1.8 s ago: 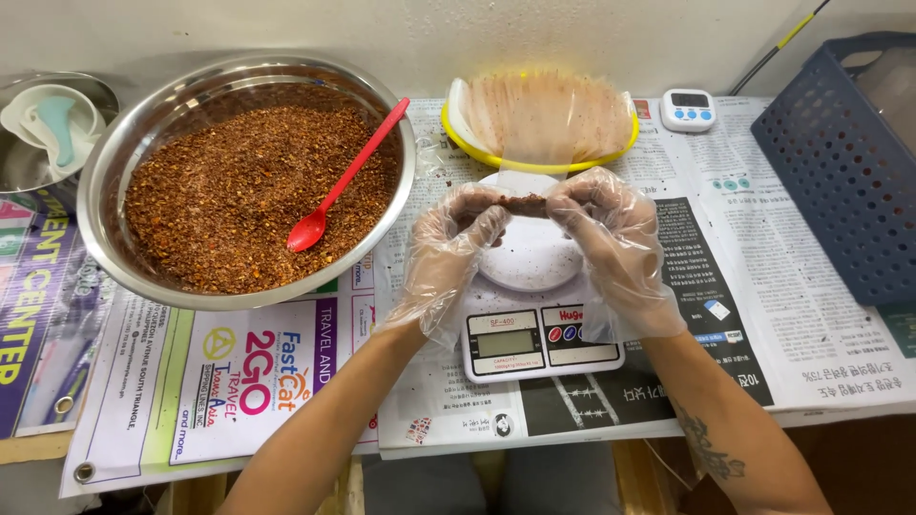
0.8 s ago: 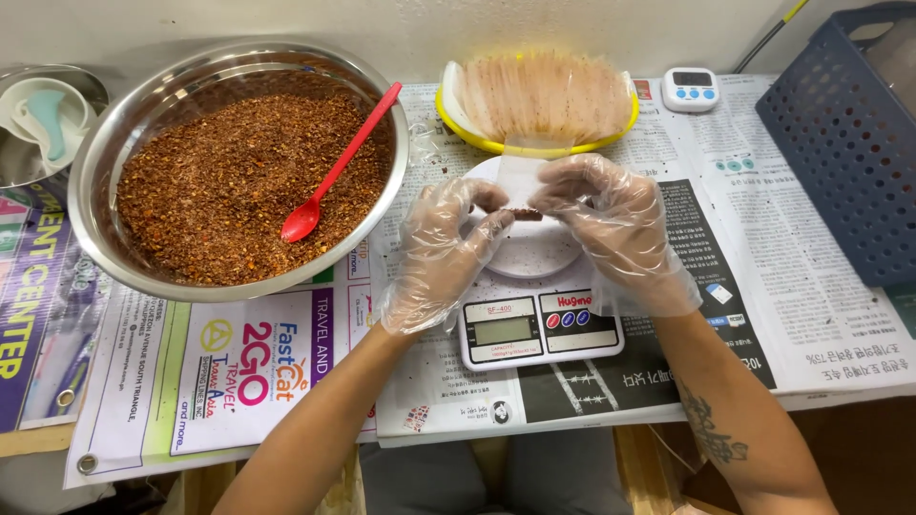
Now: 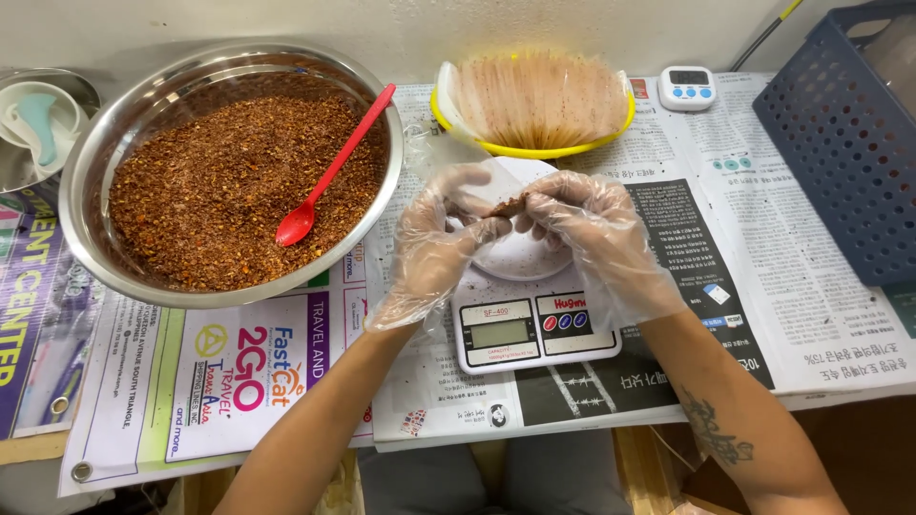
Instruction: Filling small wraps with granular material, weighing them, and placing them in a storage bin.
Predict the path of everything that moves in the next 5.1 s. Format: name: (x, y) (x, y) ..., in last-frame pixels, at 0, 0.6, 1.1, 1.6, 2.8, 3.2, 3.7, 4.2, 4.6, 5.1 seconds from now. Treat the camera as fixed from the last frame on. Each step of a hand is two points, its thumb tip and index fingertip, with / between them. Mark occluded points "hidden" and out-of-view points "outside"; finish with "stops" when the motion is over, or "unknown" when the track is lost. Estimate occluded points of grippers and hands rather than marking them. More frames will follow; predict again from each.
small clear packet of chili flakes: (508, 202) (506, 200) (509, 199) (511, 196) (501, 197) (514, 200) (538, 197) (814, 188) outside outside
left hand: (515, 215)/(491, 174) (520, 217)/(500, 197) (513, 210)/(510, 204) (506, 203)/(494, 203) (501, 220)/(486, 216) (515, 219)/(508, 216) (508, 222)/(505, 223) (658, 209)/(659, 200) (908, 179)/(870, 186) outside
right hand: (526, 194)/(519, 200) (521, 192)/(523, 181) (509, 202)/(507, 192) (532, 187)/(528, 185) (518, 206)/(528, 176) (530, 200)/(524, 188) (538, 192)/(539, 183) (810, 199)/(816, 194) outside outside

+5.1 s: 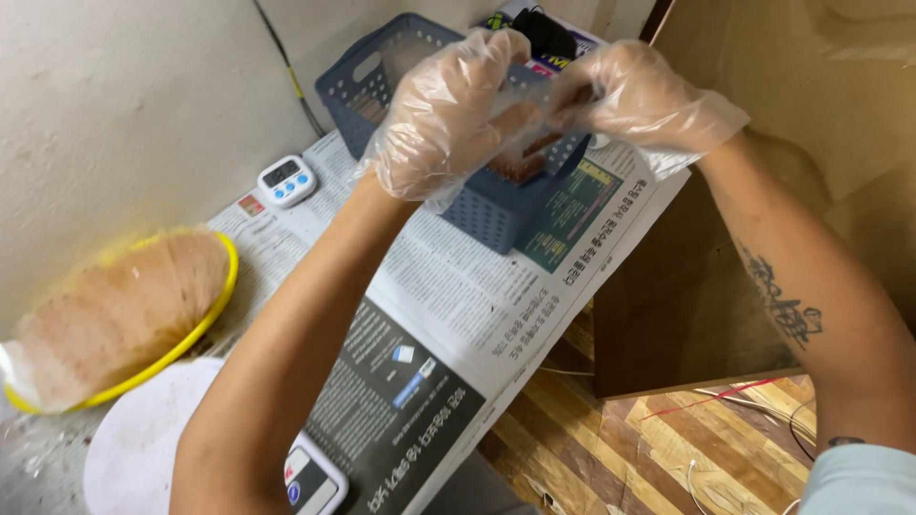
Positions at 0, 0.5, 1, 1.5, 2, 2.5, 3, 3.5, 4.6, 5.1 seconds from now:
small clear packet of chili flakes: (537, 126) (555, 120) (520, 150) (483, 126) (445, 116) hidden hidden hidden hidden hidden
left hand: (531, 103)/(517, 60) (516, 120)/(499, 131) (532, 117)/(548, 111) (437, 37)/(482, 28) (388, 63)/(386, 65) (161, 95)/(175, 56) (200, 190)/(227, 145) (184, 238)/(226, 219) outside (195, 459)/(217, 409)
right hand: (555, 126)/(548, 118) (569, 93)/(571, 96) (534, 178)/(547, 188) (491, 183)/(520, 169) (445, 167)/(468, 186) (454, 156)/(410, 130) (478, 172)/(426, 136) (442, 143)/(409, 121) outside (136, 369)/(6, 344)

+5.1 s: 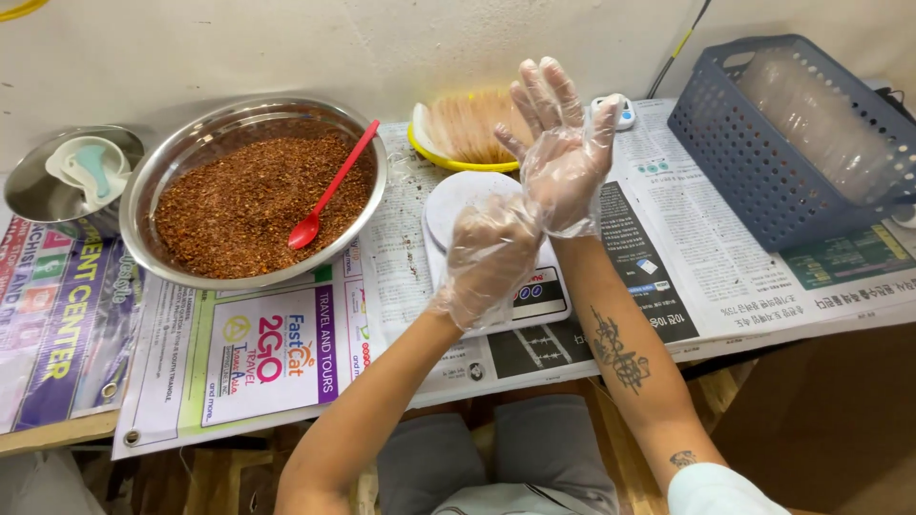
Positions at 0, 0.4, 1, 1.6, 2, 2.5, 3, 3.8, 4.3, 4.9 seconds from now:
small clear plastic pouch: hidden hidden hidden hidden hidden hidden (466, 123) (508, 127) (511, 135) (515, 126)
left hand: (506, 217)/(537, 197) (474, 202)/(473, 185) (462, 150)/(449, 158) (459, 145)/(460, 142) (468, 142)/(456, 116) (468, 147)/(470, 146) (458, 125)/(463, 123) (497, 131)/(498, 133) (504, 136)/(507, 158) (519, 134)/(502, 147)
right hand: (618, 105)/(547, 66) (578, 70)/(529, 78) (482, 153)/(473, 129) (490, 146)/(490, 135) (497, 146)/(493, 137) (503, 146)/(495, 128) (504, 149)/(494, 126) (517, 114)/(524, 104) (522, 118)/(530, 84) (515, 110)/(536, 95)

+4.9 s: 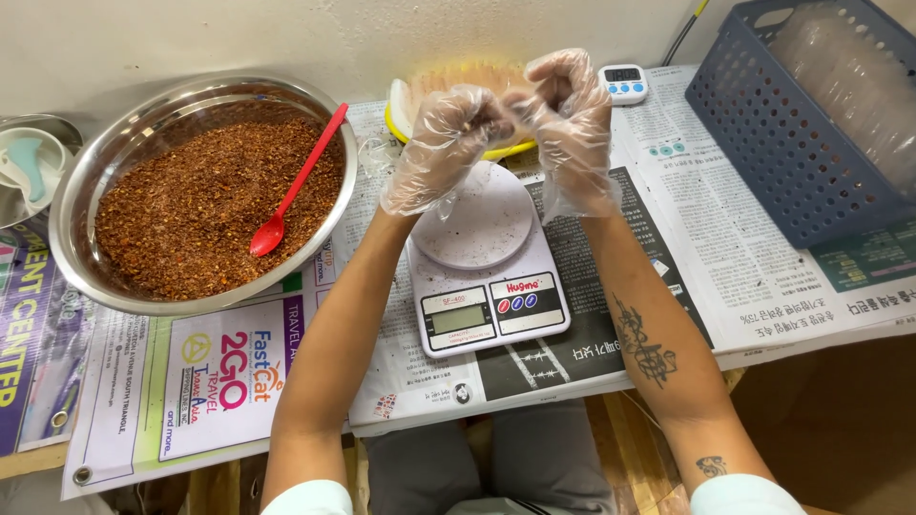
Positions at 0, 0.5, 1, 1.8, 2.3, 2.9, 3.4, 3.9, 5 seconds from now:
small clear plastic pouch: (507, 114) (500, 120) (499, 116) (497, 114) (497, 122) (474, 126) (473, 129) (477, 136) (171, 166)
left hand: (512, 124)/(491, 141) (485, 127)/(501, 133) (493, 102)/(485, 140) (491, 99)/(498, 134) (512, 139)/(514, 118) (479, 143)/(463, 148) (472, 141)/(465, 141) (494, 148)/(481, 148) (168, 171)/(157, 169)
right hand: (506, 96)/(532, 76) (512, 95)/(519, 71) (496, 97)/(513, 82) (500, 99)/(512, 83) (505, 108)/(518, 94) (492, 119)/(471, 120) (485, 157)/(465, 131) (468, 165)/(448, 143) (312, 165)/(299, 166)

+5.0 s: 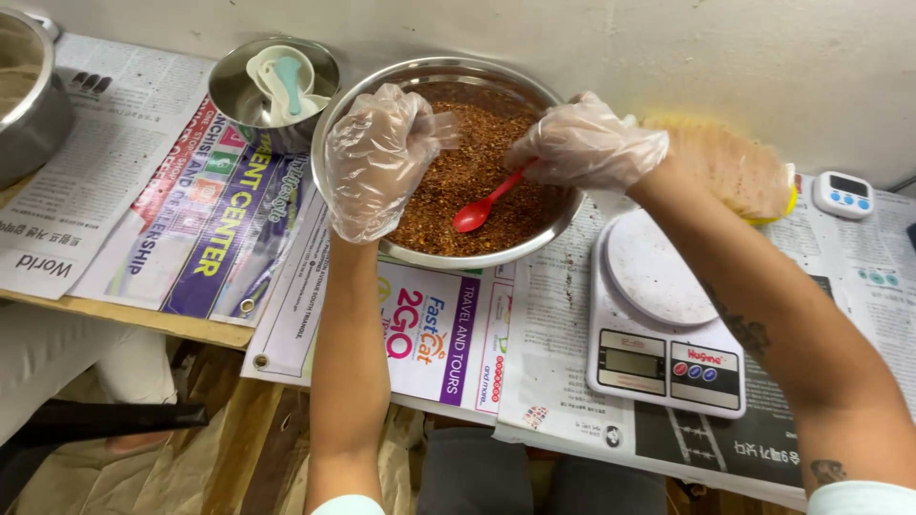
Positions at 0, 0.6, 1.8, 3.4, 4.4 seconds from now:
red plastic spoon: (505, 186) (514, 125) (530, 76) (548, 84) (525, 119)
small clear plastic pouch: (437, 133) (427, 130) (408, 108) (402, 108) (406, 121)
left hand: (429, 136)/(428, 132) (411, 138)/(404, 135) (397, 104)/(394, 119) (376, 114)/(386, 126) (370, 120)/(385, 134)
right hand: (532, 171)/(516, 167) (553, 177)/(547, 131) (580, 32)/(594, 22) (622, 18)/(607, 47) (572, 71)/(569, 98)

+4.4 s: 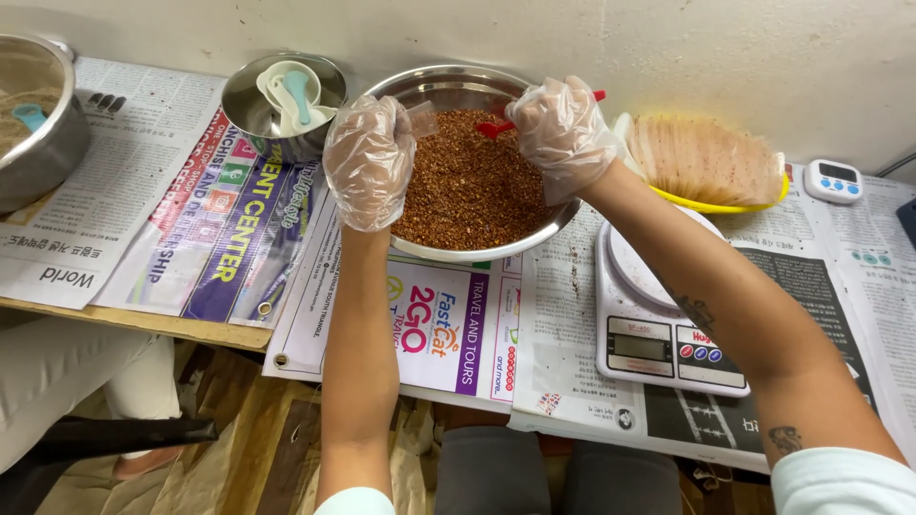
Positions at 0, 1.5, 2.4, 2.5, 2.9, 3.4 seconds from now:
red plastic spoon: (527, 117) (509, 87) (557, 37) (554, 38) (537, 45) (481, 112)
small clear plastic pouch: (417, 122) (449, 123) (429, 108) (435, 108) (443, 118) (451, 139)
left hand: (383, 122)/(398, 135) (466, 138)/(466, 121) (387, 94)/(466, 132) (394, 98)/(468, 135) (394, 87)/(469, 146) (429, 97)/(477, 166)
right hand: (569, 71)/(568, 96) (514, 85)/(507, 87) (587, 37)/(577, 38) (588, 34)/(574, 37) (573, 27)/(562, 30) (506, 82)/(512, 79)

